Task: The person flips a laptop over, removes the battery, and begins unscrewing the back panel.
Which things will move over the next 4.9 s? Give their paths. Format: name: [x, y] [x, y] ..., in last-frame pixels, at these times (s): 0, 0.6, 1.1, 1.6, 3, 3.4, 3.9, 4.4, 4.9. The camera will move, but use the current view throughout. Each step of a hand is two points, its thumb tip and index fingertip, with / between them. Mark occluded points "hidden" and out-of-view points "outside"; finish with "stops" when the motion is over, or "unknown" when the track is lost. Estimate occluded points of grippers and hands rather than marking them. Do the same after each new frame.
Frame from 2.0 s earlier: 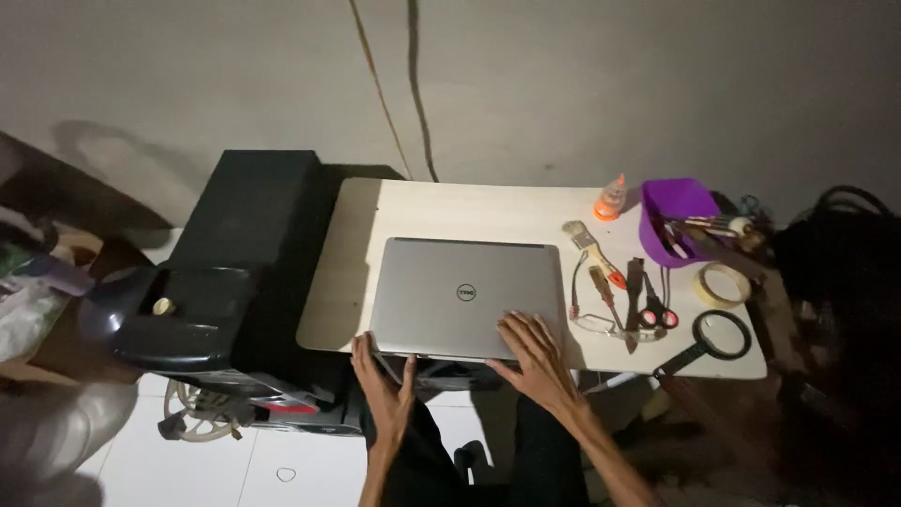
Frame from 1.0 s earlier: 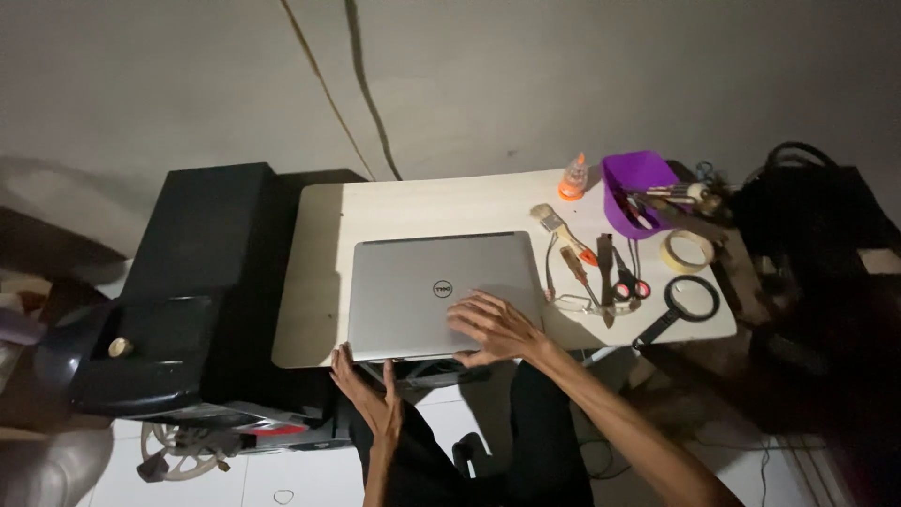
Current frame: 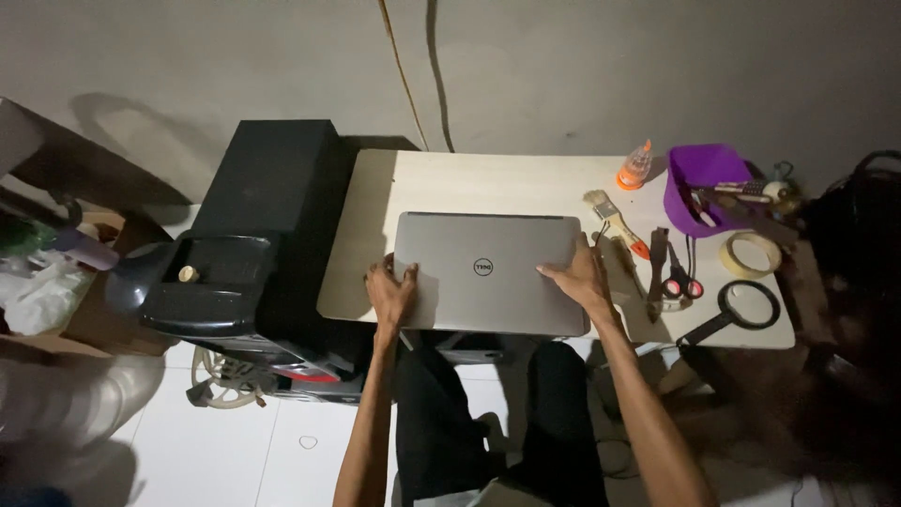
silver Dell laptop with black underside: [487, 273] [497, 337] [502, 412] [501, 428] [507, 483] [497, 472] [511, 444] [518, 432] [515, 432]
long black laptop battery: hidden hidden hidden hidden hidden [501, 413] [515, 388] [519, 376] [516, 375]
left hand: [413, 267]/[393, 258] [410, 330]/[392, 320] [410, 391]/[404, 387] [415, 409]/[410, 406] [399, 432]/[414, 424] [402, 453]/[401, 433] [415, 417]/[404, 375] [407, 388]/[416, 358] [396, 383]/[408, 358]
right hand: [542, 268]/[576, 232] [571, 319]/[606, 293] [588, 389]/[622, 366] [589, 413]/[611, 391] [635, 495]/[609, 475] [580, 495]/[588, 453] [591, 469]/[603, 431] [597, 451]/[614, 401] [601, 452]/[615, 416]

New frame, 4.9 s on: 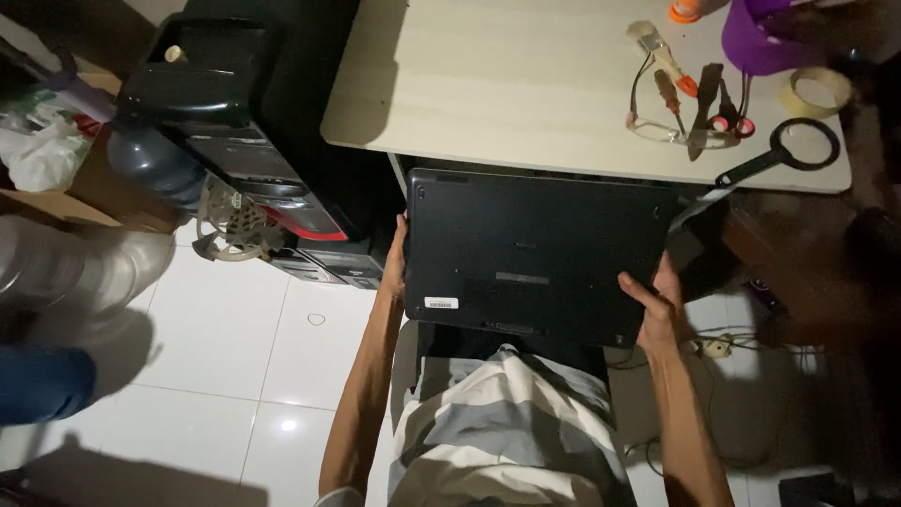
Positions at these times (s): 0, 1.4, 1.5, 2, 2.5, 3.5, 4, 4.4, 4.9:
silver Dell laptop with black underside: [532, 258] [519, 259] [519, 259] [518, 259] [517, 274] [523, 289] [524, 291] [519, 302] [514, 309]
long black laptop battery: [538, 201] [525, 205] [525, 205] [523, 205] [521, 220] [529, 243] [527, 249] [521, 255] [516, 264]
left hand: [406, 210]/[420, 196] [390, 225]/[389, 210] [408, 224]/[409, 209] [431, 263]/[393, 217] [408, 230]/[414, 220] [427, 245]/[433, 230] [425, 248]/[432, 235] [415, 257]/[419, 242] [411, 265]/[411, 247]
right hand: [623, 276]/[645, 237] [617, 273]/[631, 238] [610, 272]/[627, 230] [609, 272]/[628, 229] [602, 282]/[617, 242] [599, 294]/[612, 261] [611, 299]/[621, 276] [586, 290]/[614, 265] [600, 303]/[614, 286]

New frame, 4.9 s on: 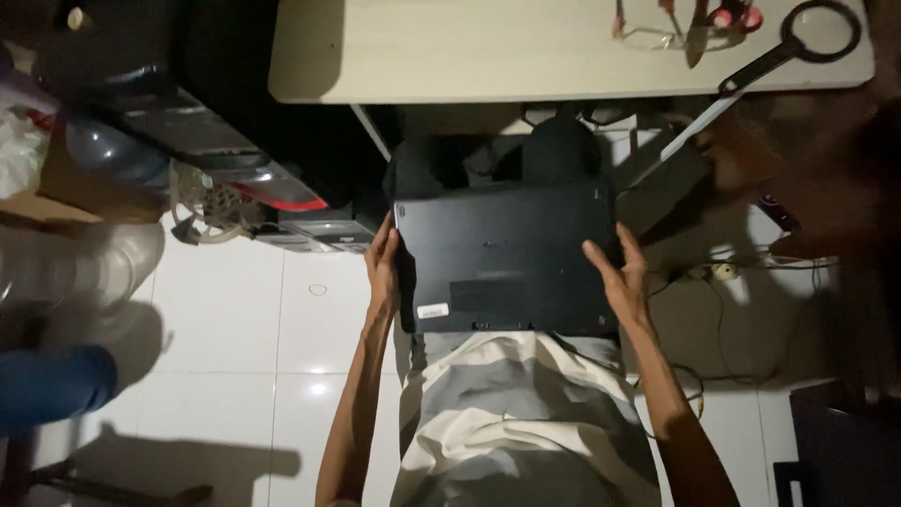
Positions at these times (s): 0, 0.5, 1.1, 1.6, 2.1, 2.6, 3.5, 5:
silver Dell laptop with black underside: [505, 262] [514, 228] [510, 228] [510, 239] [509, 262] [509, 271] [510, 275] [506, 280]
long black laptop battery: [503, 215] [511, 180] [506, 182] [506, 192] [507, 216] [507, 225] [510, 227] [502, 228]
left hand: [393, 230]/[391, 211] [398, 201]/[395, 183] [414, 254]/[399, 228] [411, 267]/[404, 242] [411, 283]/[401, 256] [414, 235]/[417, 222] [435, 233]/[406, 179] [486, 268]/[469, 194]
right hand: [594, 246]/[609, 225] [596, 205]/[609, 184] [588, 208]/[616, 166] [518, 218]/[544, 143] [512, 256]/[521, 188] [530, 248]/[527, 201] [532, 223]/[520, 207] [500, 268]/[519, 202]

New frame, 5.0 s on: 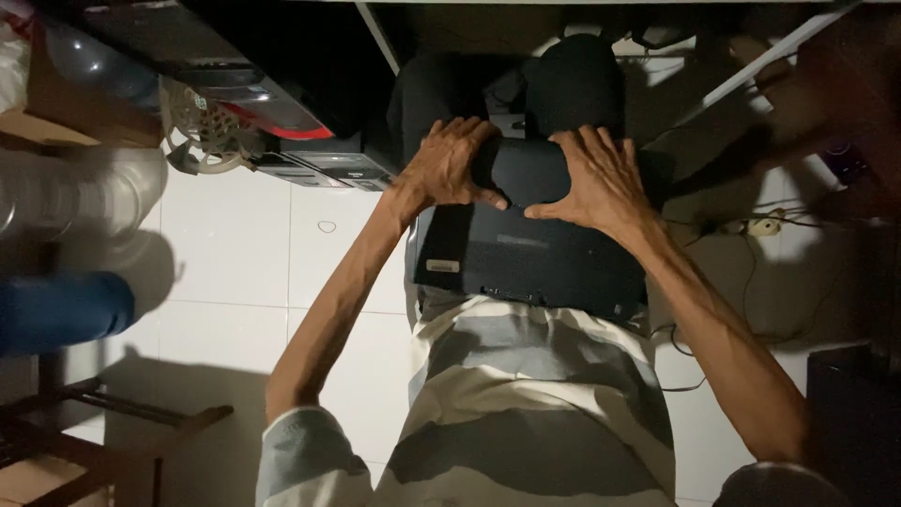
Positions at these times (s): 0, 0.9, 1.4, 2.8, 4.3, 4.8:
long black laptop battery: [532, 170] [536, 170] [533, 171] [584, 58] outside outside
left hand: [510, 215]/[497, 127] [502, 214]/[514, 142] [515, 189]/[483, 174] [417, 156]/[415, 148] [433, 227]/[425, 235] [430, 208]/[423, 225]
right hand: [528, 216]/[556, 140] [526, 211]/[550, 138] [561, 204]/[548, 164] [616, 123]/[662, 36] [677, 2]/outside [647, 220]/[679, 197]

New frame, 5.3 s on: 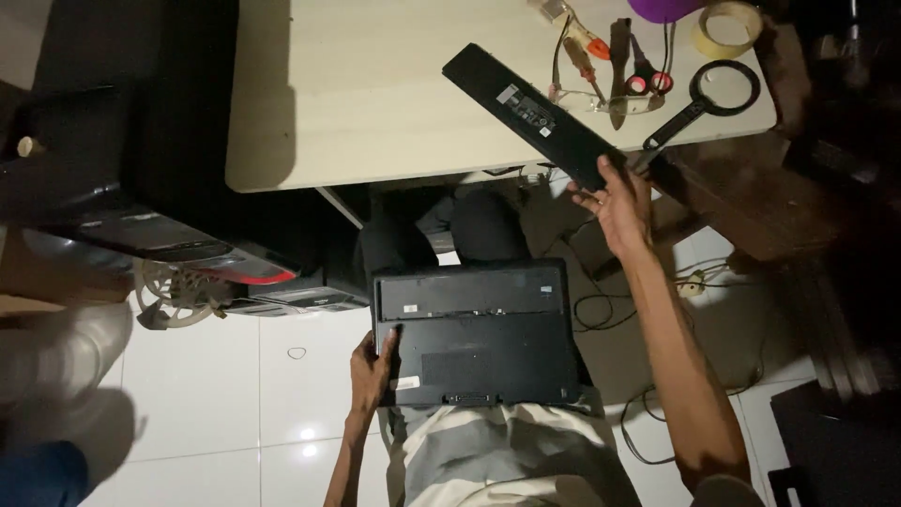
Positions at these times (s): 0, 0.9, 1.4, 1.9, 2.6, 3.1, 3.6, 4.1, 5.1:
silver Dell laptop with black underside: [474, 334] [477, 342] [485, 343] [468, 317] [457, 252] [449, 218] [430, 165] [441, 147] [450, 111]
long black laptop battery: [535, 118] [484, 114] [319, 98] [287, 119] [265, 117] stops
clear glasses with dark arms: [607, 103] [607, 103] [607, 103] [607, 103] [607, 103] [607, 103] [611, 91] [651, 97] [674, 138]
left hand: [395, 335]/[394, 351] [401, 361]/[401, 344] [408, 364]/[399, 365] [389, 346]/[397, 340] [375, 298]/[380, 292] [374, 270]/[379, 266] [370, 209]/[372, 232] [381, 197]/[389, 200] [392, 161]/[402, 173]
right hand: [600, 156]/[594, 163] [540, 178]/[561, 167] [333, 163]/[339, 155] [289, 181]/[338, 180] [278, 201]/[312, 208] [479, 46]/[481, 35] [578, 117]/[574, 109] [631, 123]/[618, 102] [713, 111]/[712, 121]

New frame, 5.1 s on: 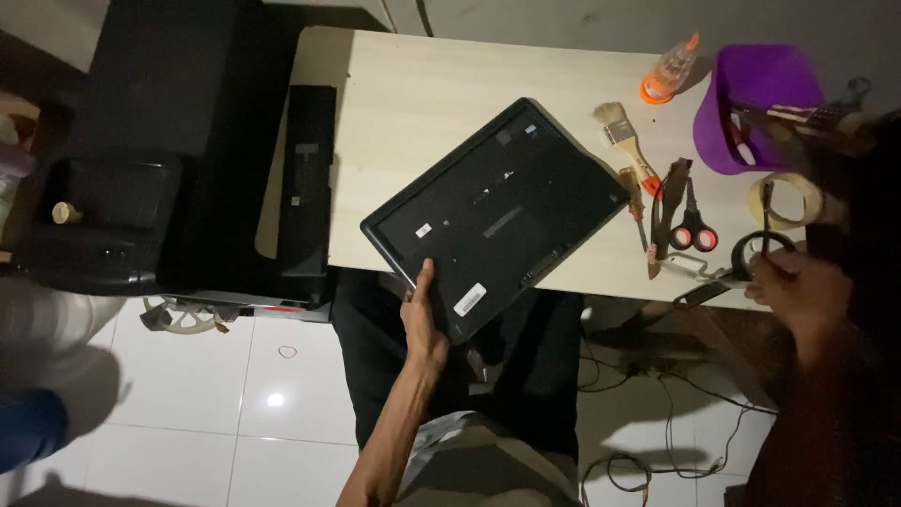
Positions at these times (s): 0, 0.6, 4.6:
silver Dell laptop with black underside: [496, 218] [497, 216] [491, 175]
clear glasses with dark arms: [707, 270] [733, 294] hidden
left hand: [428, 263]/[434, 263] [435, 293]/[429, 283] [447, 297]/[407, 242]
right hand: [752, 258]/[748, 264] [785, 325]/[795, 328] [568, 159]/[586, 136]

